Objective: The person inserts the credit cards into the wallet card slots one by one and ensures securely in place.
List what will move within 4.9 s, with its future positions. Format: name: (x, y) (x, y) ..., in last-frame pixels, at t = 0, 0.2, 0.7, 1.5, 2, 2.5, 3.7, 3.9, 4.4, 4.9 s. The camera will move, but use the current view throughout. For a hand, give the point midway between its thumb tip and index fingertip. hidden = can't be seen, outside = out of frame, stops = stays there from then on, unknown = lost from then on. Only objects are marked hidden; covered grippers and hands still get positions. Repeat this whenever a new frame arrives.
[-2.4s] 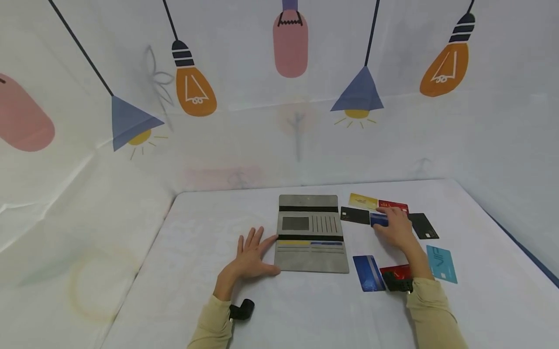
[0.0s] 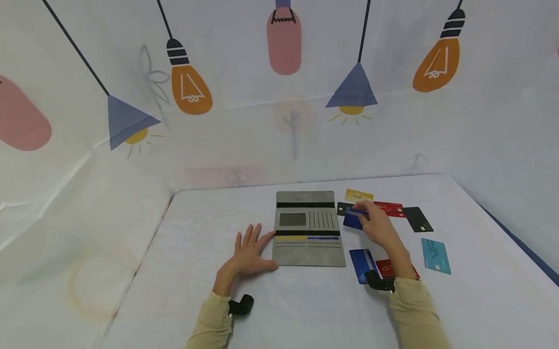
blue credit card: (356, 219) (349, 218) (324, 219) (294, 226) (288, 234) stops
right hand: (361, 214) (353, 212) (328, 213) (294, 221) (286, 229) (286, 233) (290, 235) stops

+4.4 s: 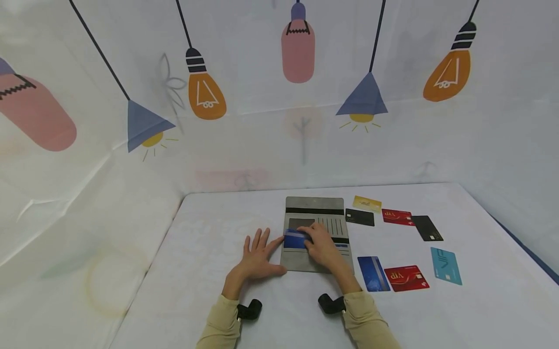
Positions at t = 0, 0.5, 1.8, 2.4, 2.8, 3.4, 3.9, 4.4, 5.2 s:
right hand: (302, 238) (303, 239) (294, 256) (295, 257) (295, 257) (301, 250) (340, 228) (384, 220) (432, 231)

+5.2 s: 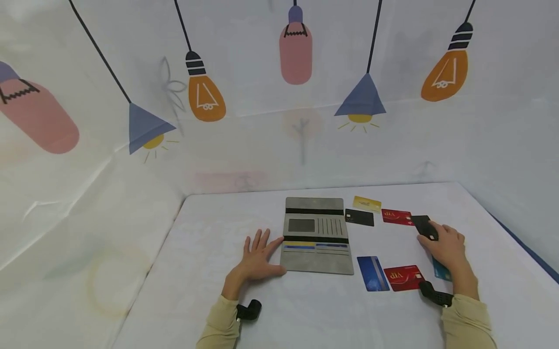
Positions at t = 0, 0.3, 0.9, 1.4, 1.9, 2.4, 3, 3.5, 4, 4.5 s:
black credit card: (425, 228) (426, 227) (426, 228) (422, 230) (412, 226) (386, 217) (349, 228) (336, 236) (333, 240) (332, 241)
right hand: (431, 231) (435, 233) (439, 235) (441, 233) (430, 225) (402, 215) (360, 224) (345, 232) (341, 235) (339, 237)

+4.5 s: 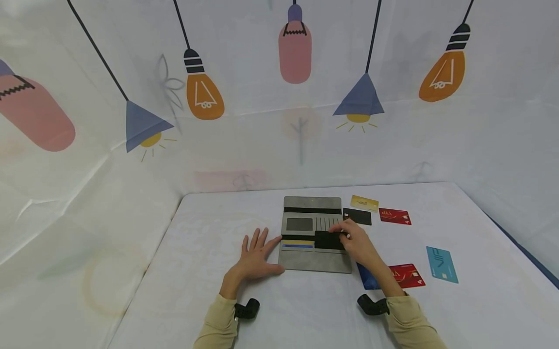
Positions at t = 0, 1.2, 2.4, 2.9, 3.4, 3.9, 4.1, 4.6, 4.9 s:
right hand: (337, 236) (325, 252) (327, 257) (327, 260) (328, 261) (344, 242) (358, 235) (368, 222) (366, 222)

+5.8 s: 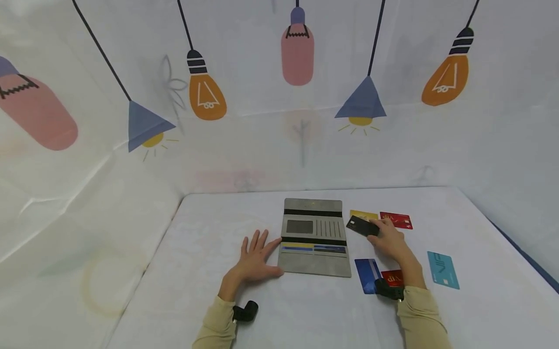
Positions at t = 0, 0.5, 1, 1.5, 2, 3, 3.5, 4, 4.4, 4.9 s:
black credit card with chip: (362, 227) (364, 227) (359, 222) (344, 220) (322, 226) (299, 243) stops
right hand: (374, 232) (374, 232) (369, 229) (352, 225) (329, 232) (305, 245) stops

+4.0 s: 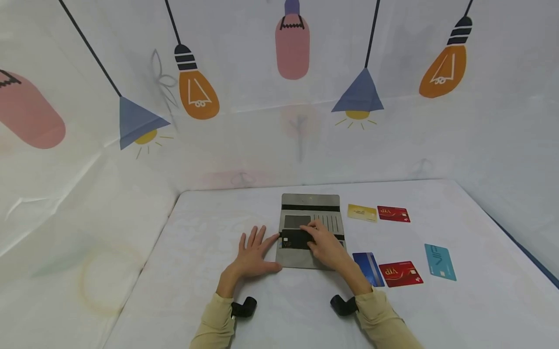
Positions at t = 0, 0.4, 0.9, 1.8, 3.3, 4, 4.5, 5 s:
right hand: (305, 238) (305, 238) (303, 239) (304, 241) (291, 257) (293, 258) (293, 258) (296, 255)

